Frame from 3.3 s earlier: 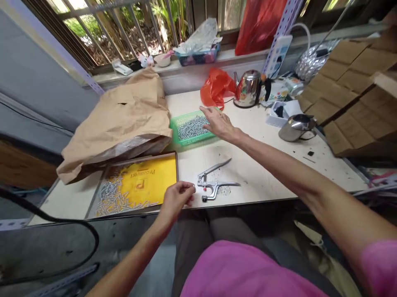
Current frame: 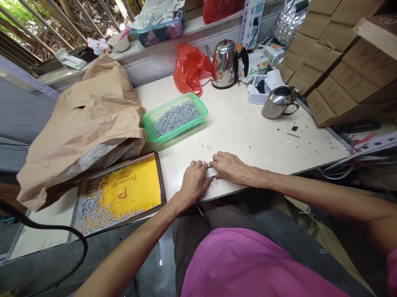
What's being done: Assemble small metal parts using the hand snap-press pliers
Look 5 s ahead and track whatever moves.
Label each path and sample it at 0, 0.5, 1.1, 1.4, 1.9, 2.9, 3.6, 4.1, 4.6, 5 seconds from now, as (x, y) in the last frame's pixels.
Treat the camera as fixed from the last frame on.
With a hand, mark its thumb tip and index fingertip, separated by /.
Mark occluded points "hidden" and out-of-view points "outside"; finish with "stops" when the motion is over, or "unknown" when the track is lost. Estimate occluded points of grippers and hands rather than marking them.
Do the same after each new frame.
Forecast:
metal snap-press pliers: (211, 172) (199, 170) (197, 181) (187, 191) (187, 191) (200, 176) (200, 180) (199, 180) (209, 173) (211, 170)
left hand: (210, 178)/(208, 169) (211, 177)/(212, 168) (226, 212)/(227, 204) (117, 219)/(123, 212) (104, 215)/(110, 218) (197, 185)/(191, 193) (200, 192)/(191, 199) (200, 192)/(192, 202) (210, 180)/(206, 165) (209, 173)/(207, 173)
right hand: (215, 174)/(215, 168) (213, 168)/(212, 162) (190, 190)/(193, 192) (167, 172)/(166, 174) (186, 162)/(182, 158) (217, 175)/(217, 177) (213, 180)/(212, 173) (214, 180)/(206, 160) (219, 179)/(212, 165) (214, 170)/(215, 169)

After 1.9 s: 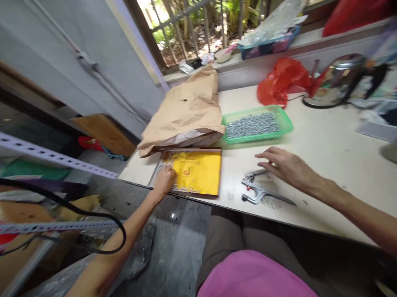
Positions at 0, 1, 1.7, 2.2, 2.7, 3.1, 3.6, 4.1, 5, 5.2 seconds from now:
metal snap-press pliers: (259, 189) (269, 184) (267, 188) (264, 188) (277, 185) (280, 185) (261, 184) stops
left hand: (175, 176)/(176, 180) (259, 191)/(250, 196) (262, 199)/(249, 201) (260, 200)/(249, 204) (274, 194)/(274, 177) (276, 187)/(272, 185) (300, 216)/(299, 198) (312, 253)/(305, 231) (180, 169)/(180, 172) (227, 178)/(224, 180)
right hand: (262, 164)/(255, 159) (286, 192)/(284, 195) (280, 195)/(279, 188) (279, 196)/(275, 172) (286, 198)/(281, 179) (283, 186)/(284, 186) (286, 172)/(284, 172) (251, 199)/(255, 201) (279, 178)/(275, 179) (285, 199)/(284, 200)

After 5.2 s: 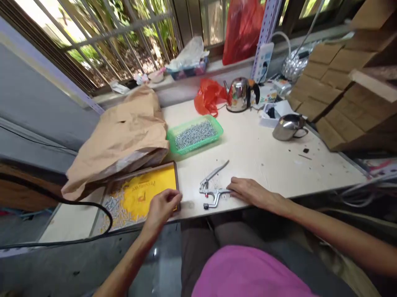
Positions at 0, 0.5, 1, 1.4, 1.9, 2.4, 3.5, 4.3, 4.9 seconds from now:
metal snap-press pliers: (215, 190) (217, 190) (217, 191) (215, 191) (222, 186) (226, 183) (213, 194) (212, 199) (212, 191)
small metal pin: (181, 194) (210, 199) (210, 200) (210, 203) hidden hidden hidden hidden hidden
left hand: (181, 195)/(180, 197) (214, 200)/(207, 203) (215, 201)/(209, 205) (215, 201)/(209, 207) (222, 197)/(219, 183) (226, 187)/(223, 182) (243, 223)/(245, 216) (123, 209)/(126, 211) (206, 197)/(205, 203)
right hand: (232, 194)/(233, 195) (234, 191)/(236, 193) (235, 191)/(236, 193) (230, 196)/(218, 172) (228, 194)/(225, 181) (229, 182)/(228, 181) (207, 204)/(211, 204) (195, 153)/(193, 147) (228, 191)/(229, 195)

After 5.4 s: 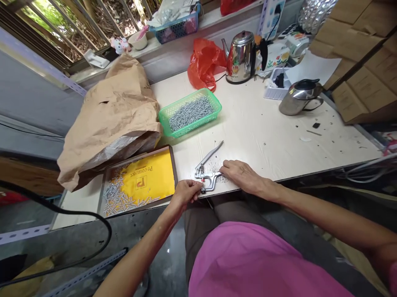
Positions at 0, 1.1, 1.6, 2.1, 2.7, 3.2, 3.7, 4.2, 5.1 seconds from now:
metal snap-press pliers: (209, 174) (219, 169) (223, 170) (211, 168) (209, 179) (200, 187) (200, 187) (209, 176) (212, 175)
left hand: (206, 184)/(201, 191) (219, 180)/(218, 162) (222, 173)/(220, 168) (227, 178)/(227, 167) (243, 216)/(243, 204) (118, 190)/(121, 191) (118, 187)/(122, 187) (204, 183)/(202, 187) (208, 186)/(204, 192)
right hand: (225, 173)/(225, 177) (226, 179)/(222, 164) (227, 169)/(228, 167) (222, 159)/(221, 154) (205, 189)/(208, 190) (180, 136)/(176, 133) (214, 172)/(210, 170) (229, 176)/(230, 178) (226, 180)/(212, 154)

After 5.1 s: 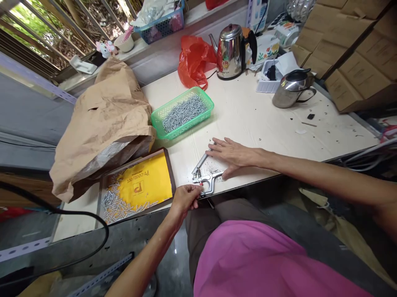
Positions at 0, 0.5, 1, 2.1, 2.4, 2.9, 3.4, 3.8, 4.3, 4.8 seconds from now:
metal snap-press pliers: (208, 176) (207, 175) (217, 167) (204, 173) (205, 181) (204, 184) (204, 184) (204, 184) (207, 176) (207, 177)
small metal pin: hidden hidden hidden hidden hidden hidden hidden (139, 190) (200, 184) (201, 188)
left hand: (205, 187)/(202, 193) (200, 184)/(199, 191) (217, 176)/(214, 159) (238, 188)/(232, 173) (246, 206)/(240, 187) (114, 209)/(121, 206) (120, 207)/(125, 209) (139, 191)/(141, 191) (201, 184)/(201, 188) (203, 187)/(200, 194)
right hand: (223, 179)/(207, 154) (223, 175)/(218, 162) (226, 175)/(221, 161) (215, 148)/(215, 146) (201, 187)/(203, 188) (182, 165)/(178, 165) (192, 147)/(182, 134) (221, 174)/(215, 171) (223, 175)/(222, 178) (223, 178)/(223, 177)

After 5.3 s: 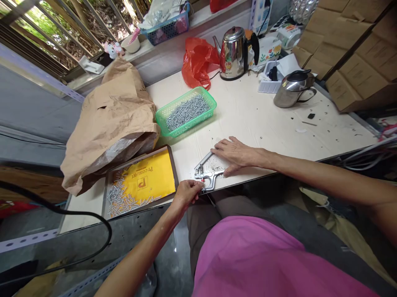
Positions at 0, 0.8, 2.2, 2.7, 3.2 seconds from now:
metal snap-press pliers: (209, 172) (219, 165) (204, 171) (205, 174) (205, 174)
left hand: (204, 184)/(201, 191) (220, 171)/(218, 155) (237, 188)/(235, 180) (123, 196)/(128, 193) (125, 187)/(128, 188)
right hand: (224, 175)/(214, 154) (225, 174)/(221, 157) (201, 176)/(204, 177) (190, 162)/(190, 165) (206, 146)/(203, 148)

